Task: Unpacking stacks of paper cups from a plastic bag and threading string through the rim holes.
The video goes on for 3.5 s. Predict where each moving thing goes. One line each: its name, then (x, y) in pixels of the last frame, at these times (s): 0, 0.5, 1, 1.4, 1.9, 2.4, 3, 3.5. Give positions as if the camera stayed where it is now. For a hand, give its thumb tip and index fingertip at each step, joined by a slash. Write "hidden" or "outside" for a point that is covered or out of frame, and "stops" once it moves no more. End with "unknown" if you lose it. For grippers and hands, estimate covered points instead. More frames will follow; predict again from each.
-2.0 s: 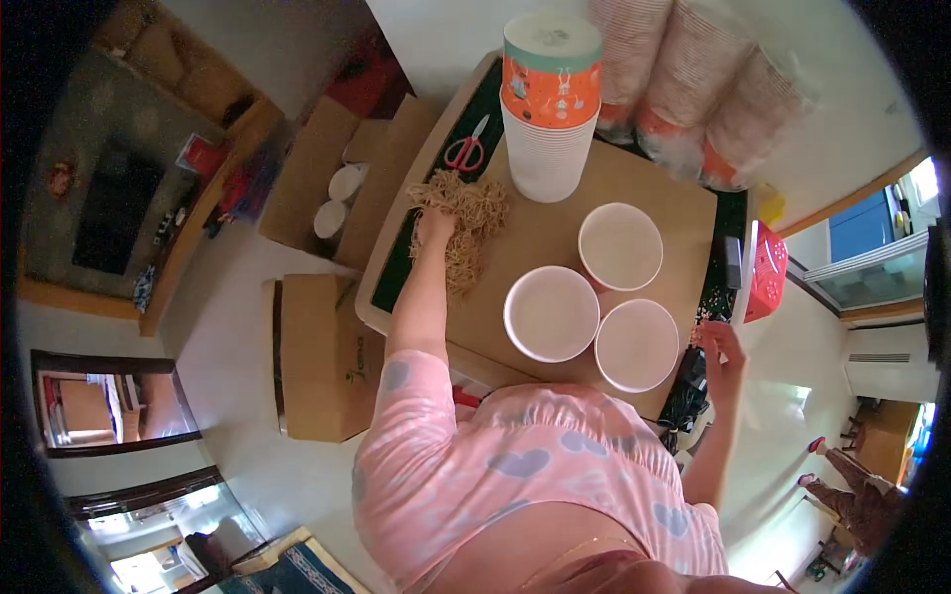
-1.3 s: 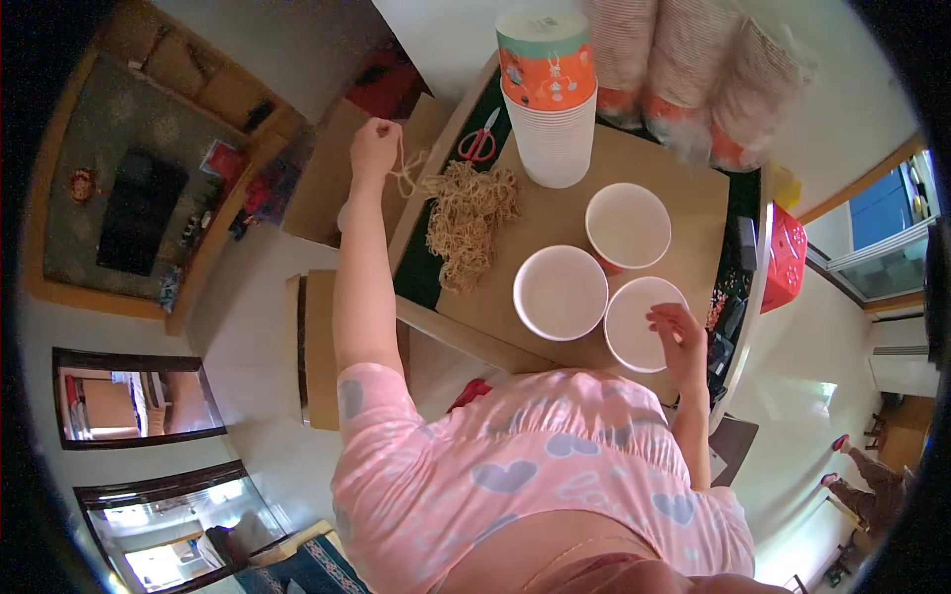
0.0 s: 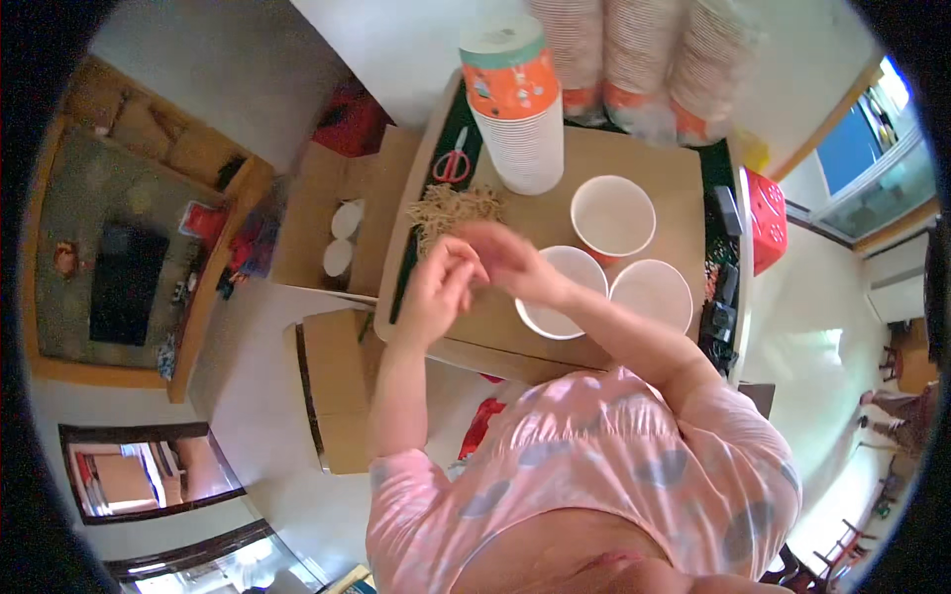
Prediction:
orange paper cup with white interior: (651, 298) (651, 298) (651, 298) (651, 306) (637, 315) (624, 331) (621, 314) (618, 312)
piece of tan twine: hidden (613, 390) (639, 371) (698, 353) (656, 317) (645, 318) (642, 338) (643, 337)
left hand: (464, 263)/(466, 260) (562, 385)/(562, 384) (631, 372)/(627, 370) (650, 354)/(655, 336) (633, 320)/(636, 305) (608, 325)/(618, 303) (621, 341)/(630, 320) (628, 340)/(640, 324)
right hand: (486, 267)/(470, 237) (667, 406)/(659, 404) (653, 378)/(650, 369) (706, 331)/(704, 333) (659, 319)/(658, 317) (651, 326)/(650, 322) (644, 341)/(649, 339) (647, 341)/(649, 334)

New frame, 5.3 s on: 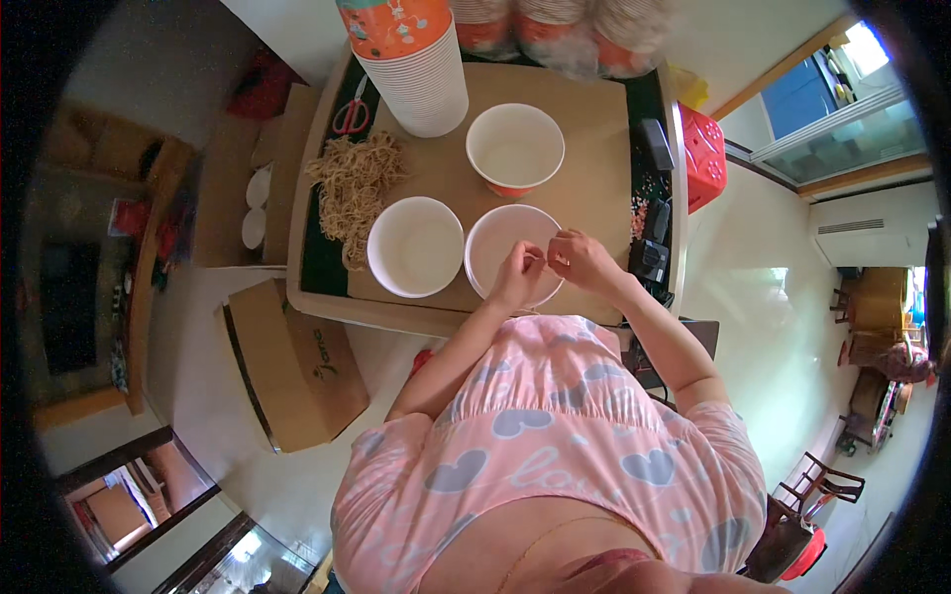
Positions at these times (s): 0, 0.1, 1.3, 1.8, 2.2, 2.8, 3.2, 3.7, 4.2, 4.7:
piece of tan twine: (544, 261) (544, 263) (547, 275) (547, 283) (536, 289) (528, 300) stops
left hand: (543, 261)/(540, 257) (541, 260)/(537, 256) (535, 280)/(541, 276) (543, 273)/(542, 268) (536, 261)/(539, 267) (537, 262)/(540, 263) (538, 266)/(541, 265) (539, 265)/(541, 263) (530, 264)/(530, 265) (526, 260)/(527, 264)

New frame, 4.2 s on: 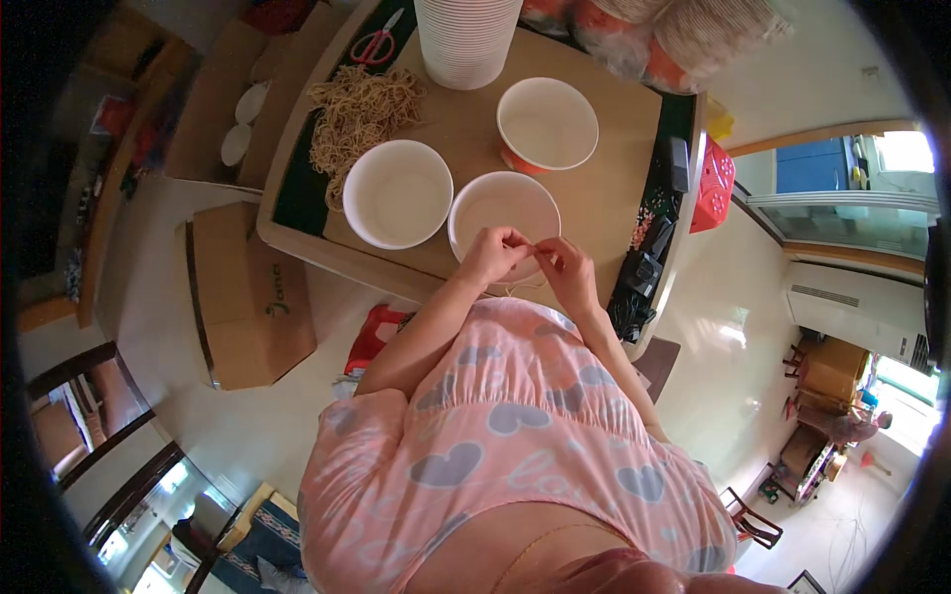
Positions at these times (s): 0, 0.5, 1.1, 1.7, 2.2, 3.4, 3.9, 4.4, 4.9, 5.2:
orange paper cup with white interior: (504, 224) (506, 227) (510, 231) (506, 230) (504, 233) (507, 229) (504, 228) (551, 252) (518, 224) (519, 219)
piece of tan twine: (513, 284) (516, 282) (526, 276) (522, 279) (521, 282) (555, 262) (561, 268) (564, 245) (504, 243) (512, 284)
left hand: (529, 248)/(528, 249) (526, 242)/(526, 247) (528, 243)/(529, 246) (526, 242)/(525, 246) (528, 248)/(524, 251) (554, 253)/(548, 258) (576, 303)/(573, 304) (545, 284)/(559, 269) (495, 254)/(509, 243) (491, 269)/(504, 253)
right hand: (540, 257)/(541, 249) (541, 257)/(544, 251) (550, 252)/(551, 234) (543, 250)/(544, 247) (543, 250)/(543, 247) (562, 260)/(563, 254) (562, 259)/(565, 253) (585, 209)/(586, 204) (525, 235)/(515, 222) (550, 307)/(540, 302)

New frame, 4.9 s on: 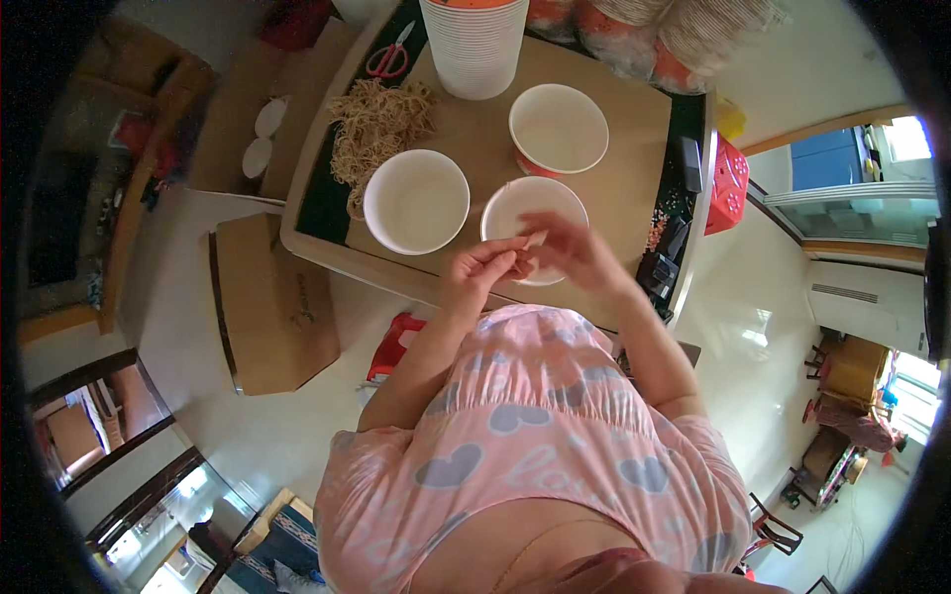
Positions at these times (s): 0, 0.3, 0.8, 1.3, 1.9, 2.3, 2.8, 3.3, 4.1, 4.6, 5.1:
piece of tan twine: (520, 245) (529, 285) (569, 294) (512, 236) (502, 218) stops
left hand: (511, 256)/(524, 245) (508, 271)/(520, 256) (526, 295)/(528, 288) (577, 255)/(572, 238) (558, 245)/(559, 230) (559, 247)/(563, 234) (565, 253)/(572, 236) (558, 246)/(562, 229) (562, 248)/(573, 229) (561, 246)/(563, 241) (557, 241)/(558, 231)
right hand: (540, 237)/(530, 225) (566, 308)/(557, 303) (651, 292)/(645, 303) (638, 241)/(638, 234) (580, 234)/(577, 232) (574, 239)/(575, 241) (592, 236)/(588, 236) (581, 242)/(579, 245) (580, 243)/(576, 248) (571, 252)/(576, 251) (578, 243)/(582, 242)

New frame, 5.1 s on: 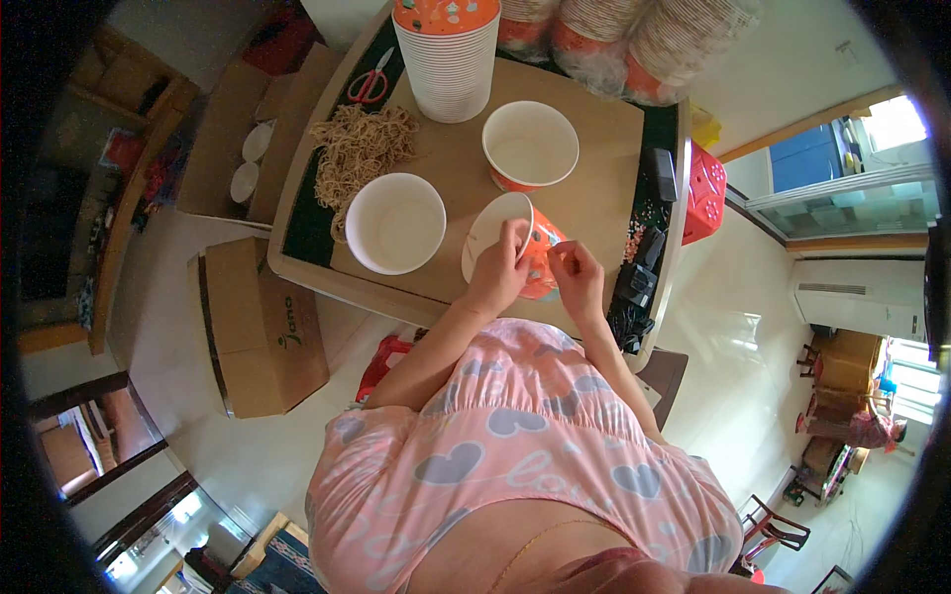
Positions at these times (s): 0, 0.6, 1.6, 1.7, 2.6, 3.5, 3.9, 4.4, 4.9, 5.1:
piece of tan twine: (475, 242) (463, 239) (466, 238) (465, 238) (466, 240) (458, 246) (455, 242) (477, 277) (509, 227) (509, 214)
left hand: (531, 255)/(532, 246) (536, 256)/(534, 245) (537, 255)/(540, 246) (538, 252)/(539, 245) (537, 252)/(538, 243) (533, 254)/(530, 249) (527, 250)/(522, 244) (473, 295)/(469, 291) (506, 271)/(514, 266) (527, 260)/(522, 239)
right hand: (552, 256)/(556, 256) (547, 256)/(551, 251) (550, 256)/(552, 253) (549, 257)/(553, 253) (549, 254)/(552, 250) (553, 262)/(553, 250) (540, 256)/(540, 251) (549, 269)/(551, 264) (551, 277)/(554, 271) (551, 277)/(553, 273)

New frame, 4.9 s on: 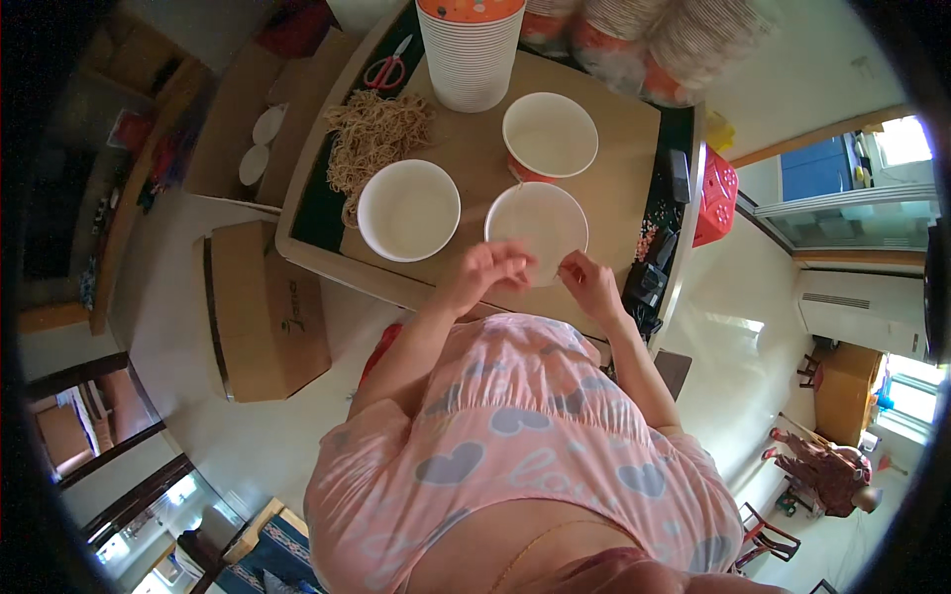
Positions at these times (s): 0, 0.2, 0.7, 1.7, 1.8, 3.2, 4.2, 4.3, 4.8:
piece of tan twine: (525, 220) (525, 207) (557, 262) (523, 223) (523, 223) (542, 236) (553, 257) stops
left hand: (521, 264)/(529, 260) (541, 253)/(537, 232) (562, 265)/(554, 262) (561, 262)/(554, 258) (560, 262)/(554, 258) (561, 282)/(556, 273) (551, 255)/(554, 258) stops

